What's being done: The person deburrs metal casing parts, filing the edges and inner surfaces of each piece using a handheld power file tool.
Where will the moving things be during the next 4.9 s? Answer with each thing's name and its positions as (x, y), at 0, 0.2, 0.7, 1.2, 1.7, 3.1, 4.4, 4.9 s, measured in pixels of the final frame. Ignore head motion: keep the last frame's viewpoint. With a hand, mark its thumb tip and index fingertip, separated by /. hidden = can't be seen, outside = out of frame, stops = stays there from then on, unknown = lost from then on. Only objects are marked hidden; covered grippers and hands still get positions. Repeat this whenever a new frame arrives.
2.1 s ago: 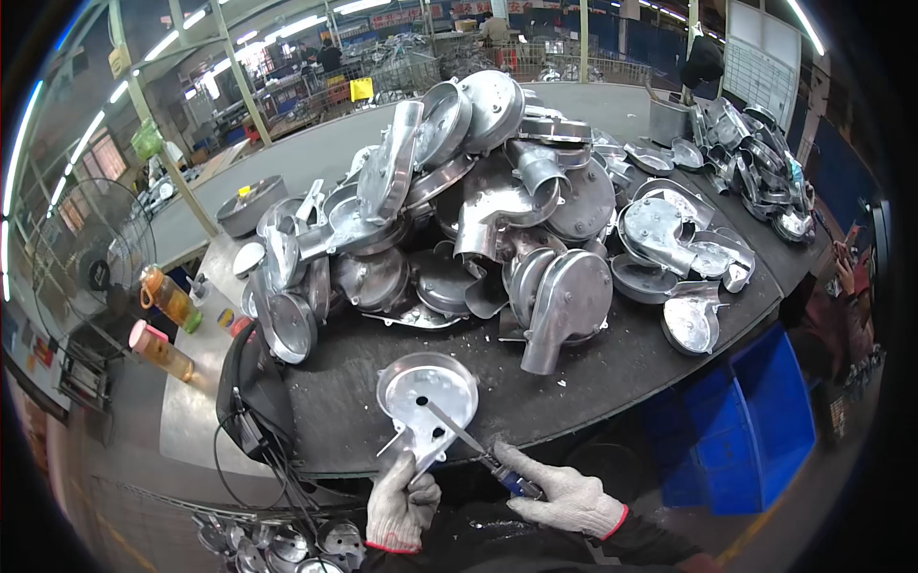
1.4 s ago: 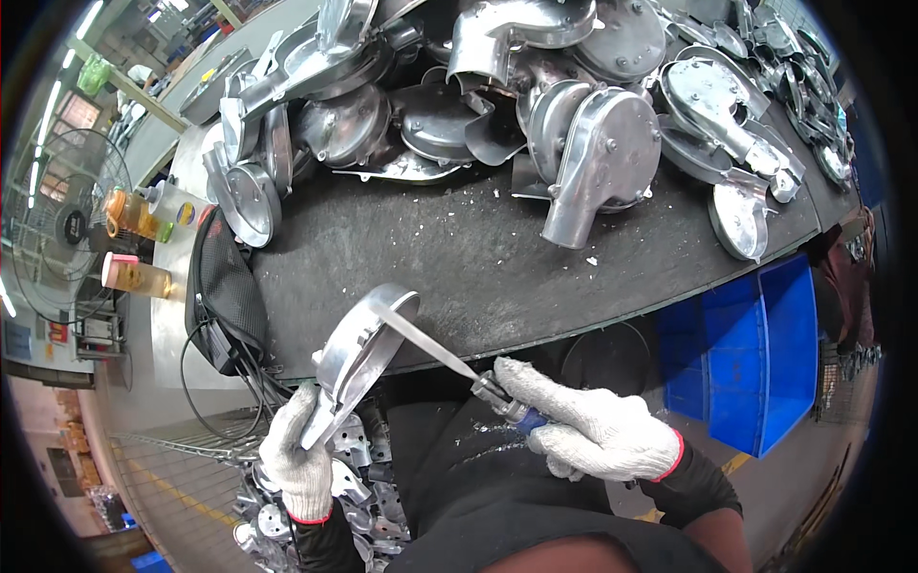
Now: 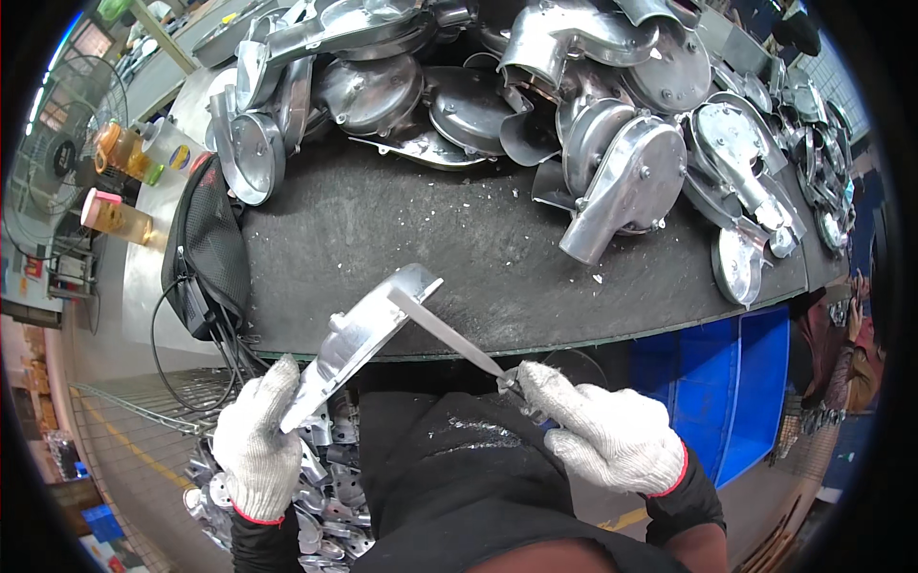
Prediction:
blue handheld power file: (536, 400) (539, 416) (538, 395) (532, 408) (515, 403) (511, 443) (477, 485) (466, 510)
silver metal casing with holes: (361, 337) (362, 337) (368, 334) (375, 325) (377, 319) (387, 328) (387, 345) (377, 345)
left hand: (288, 409)/(289, 366) (291, 411)/(291, 367) (300, 413)/(297, 363) (317, 400)/(307, 360) (311, 404)/(311, 364) (311, 406)/(311, 368) (325, 425)/(316, 385) (325, 420)/(311, 386)
right hand: (546, 438)/(525, 357) (546, 437)/(528, 364) (545, 441)/(522, 372) (545, 451)/(525, 378) (514, 432)/(463, 397) (520, 462)/(497, 396) (485, 491)/(454, 443) (476, 529)/(441, 468)

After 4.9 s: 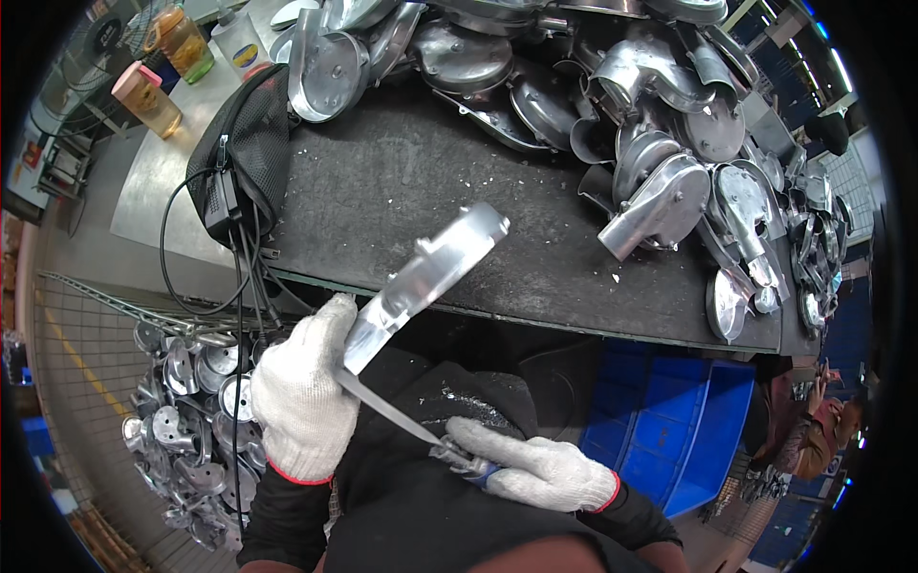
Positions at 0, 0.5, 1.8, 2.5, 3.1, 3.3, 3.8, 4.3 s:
blue handheld power file: (476, 468) (494, 394) (580, 262) (583, 271) (598, 269) (587, 345) (569, 421) (549, 424)
silver metal casing with spout: (327, 73) (327, 73) (327, 73) (344, 56) (447, 248) (447, 245) (449, 253) (448, 253)
left hand: (342, 351)/(347, 305) (334, 358)/(351, 317) (514, 209)/(540, 170) (368, 83)/(320, 42) (387, 318)/(406, 294) (429, 333)/(430, 306) (434, 324)/(397, 284) (434, 327)/(400, 288)
right hand: (486, 489)/(454, 423) (511, 444)/(495, 377) (568, 290)/(592, 234) (574, 296)/(593, 239) (579, 296)/(610, 241) (582, 367)/(610, 312) (578, 449)/(587, 386) (554, 452)/(566, 394)

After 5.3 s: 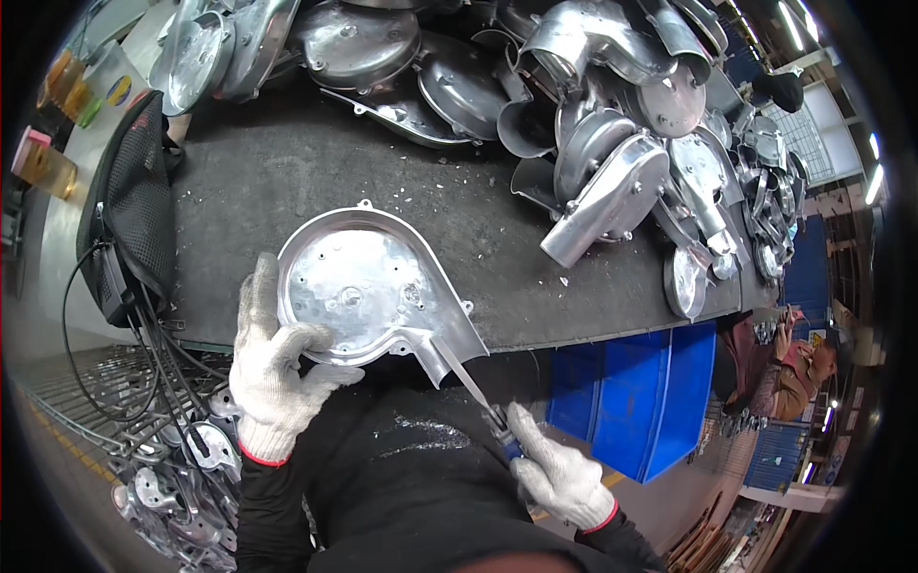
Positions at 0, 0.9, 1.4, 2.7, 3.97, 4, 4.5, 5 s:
blue handheld power file: (508, 441) (529, 412) (504, 402) (504, 398) (541, 420) (536, 419) (503, 364) (557, 326)
silver metal casing with spout: (366, 289) (365, 278) (374, 286) (376, 281) (385, 282) stops
left hand: (366, 376)/(321, 338) (358, 377)/(322, 329) (382, 373)/(339, 348) (353, 374)/(328, 330) (363, 362)/(333, 330) (365, 364)/(335, 331) (388, 370)/(344, 334) (393, 371)/(347, 333)
right hand: (516, 467)/(521, 404) (539, 443)/(522, 371) (518, 435)/(523, 360) (508, 431)/(499, 355) (545, 454)/(560, 371) (540, 456)/(554, 373) (519, 396)/(519, 318) (559, 366)/(568, 280)

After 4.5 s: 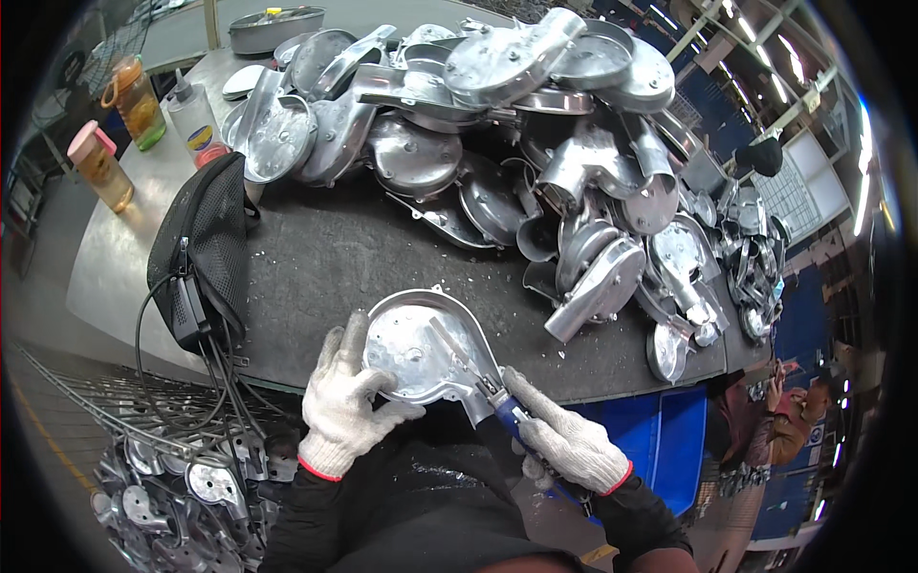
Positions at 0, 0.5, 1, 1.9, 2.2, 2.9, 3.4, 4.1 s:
blue handheld power file: (508, 410) (548, 384) (540, 341) (546, 411) (547, 429) (520, 347) (526, 367) (500, 417)
silver metal casing with spout: (425, 348) (426, 347) (415, 328) (415, 328) (415, 328) (415, 328) (411, 352) (415, 354)
left hand: (417, 415)/(387, 384) (423, 415)/(391, 382) (322, 473)/(314, 462) (365, 488)/(363, 490) (360, 481)/(356, 482) (377, 407)/(366, 360) (408, 418)/(373, 383) (412, 418)/(376, 383)
right hand: (520, 431)/(520, 379) (550, 413)/(557, 351) (542, 363)/(548, 309) (598, 425)/(621, 377) (565, 397)/(569, 339) (513, 370)/(529, 322) (533, 392)/(532, 333) (513, 432)/(506, 390)

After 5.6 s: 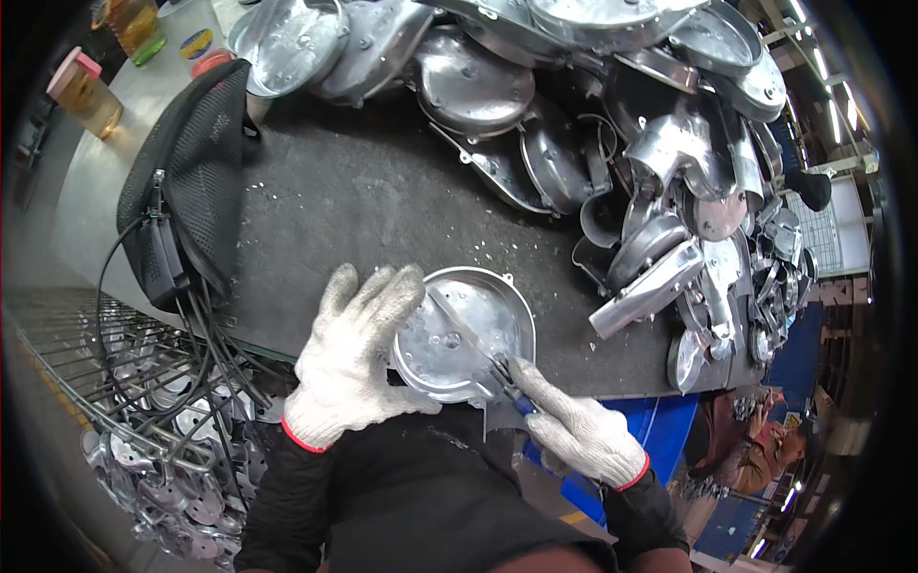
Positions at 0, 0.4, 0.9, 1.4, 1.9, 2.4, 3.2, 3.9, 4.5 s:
blue handheld power file: (519, 397) (529, 406) (538, 423) (536, 411) (526, 398) (544, 407) (595, 449) (512, 453) (493, 431)
silver metal casing with spout: (463, 337) (464, 337) (468, 339) (470, 332) (471, 330) (474, 327) (469, 314) (444, 314) (451, 314)
left hand: (427, 406)/(416, 284) (428, 405)/(417, 289) (436, 408)/(417, 290) (438, 399)/(410, 290) (439, 398)/(408, 286) (446, 388)/(412, 283) (540, 355)/(545, 347) (388, 325)/(378, 272) (395, 324)/(379, 287)
right hand: (530, 423)/(521, 357) (546, 437)/(532, 377) (558, 451)/(536, 398) (551, 436)/(525, 376) (544, 424)/(519, 365) (569, 430)/(539, 381) (593, 480)/(612, 409) (507, 490)/(511, 408) (497, 475)/(512, 396)

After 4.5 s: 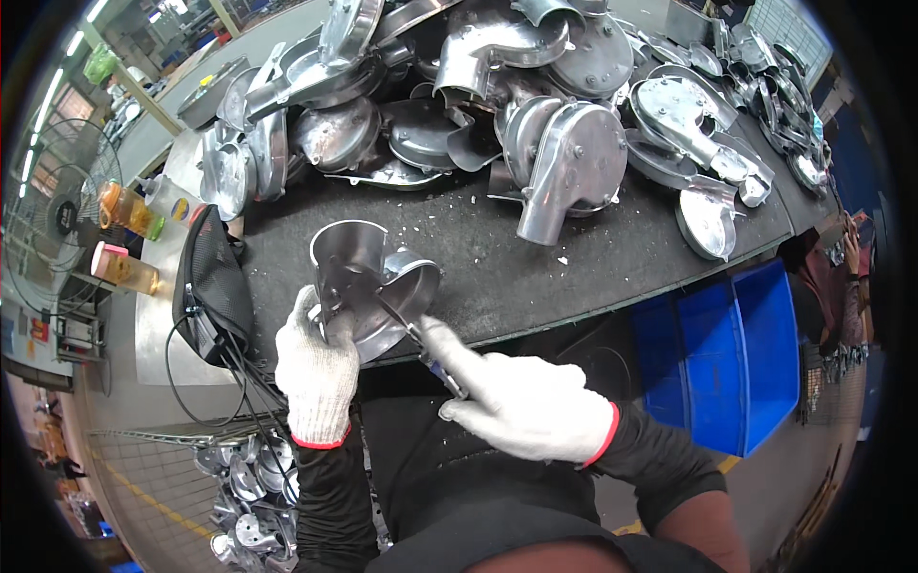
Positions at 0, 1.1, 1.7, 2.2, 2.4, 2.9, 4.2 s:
blue handheld power file: (439, 367) (487, 356) (480, 385) (495, 350) (470, 349) (556, 403) (487, 303)
silver metal casing with spout: (370, 286) (371, 302) (352, 324) (354, 321) (353, 319) (423, 263) (394, 287)
left hand: (342, 311)/(327, 293) (338, 323)/(317, 303) (333, 343)/(317, 326) (339, 335)/(323, 326) (342, 339)/(324, 322) (420, 313)/(365, 269) (343, 287)/(342, 238)
right hand: (467, 413)/(445, 330) (506, 401)/(451, 352) (484, 363)/(456, 348) (501, 395)/(461, 352) (512, 399)/(470, 346) (598, 397)/(543, 359) (514, 329)/(446, 298)

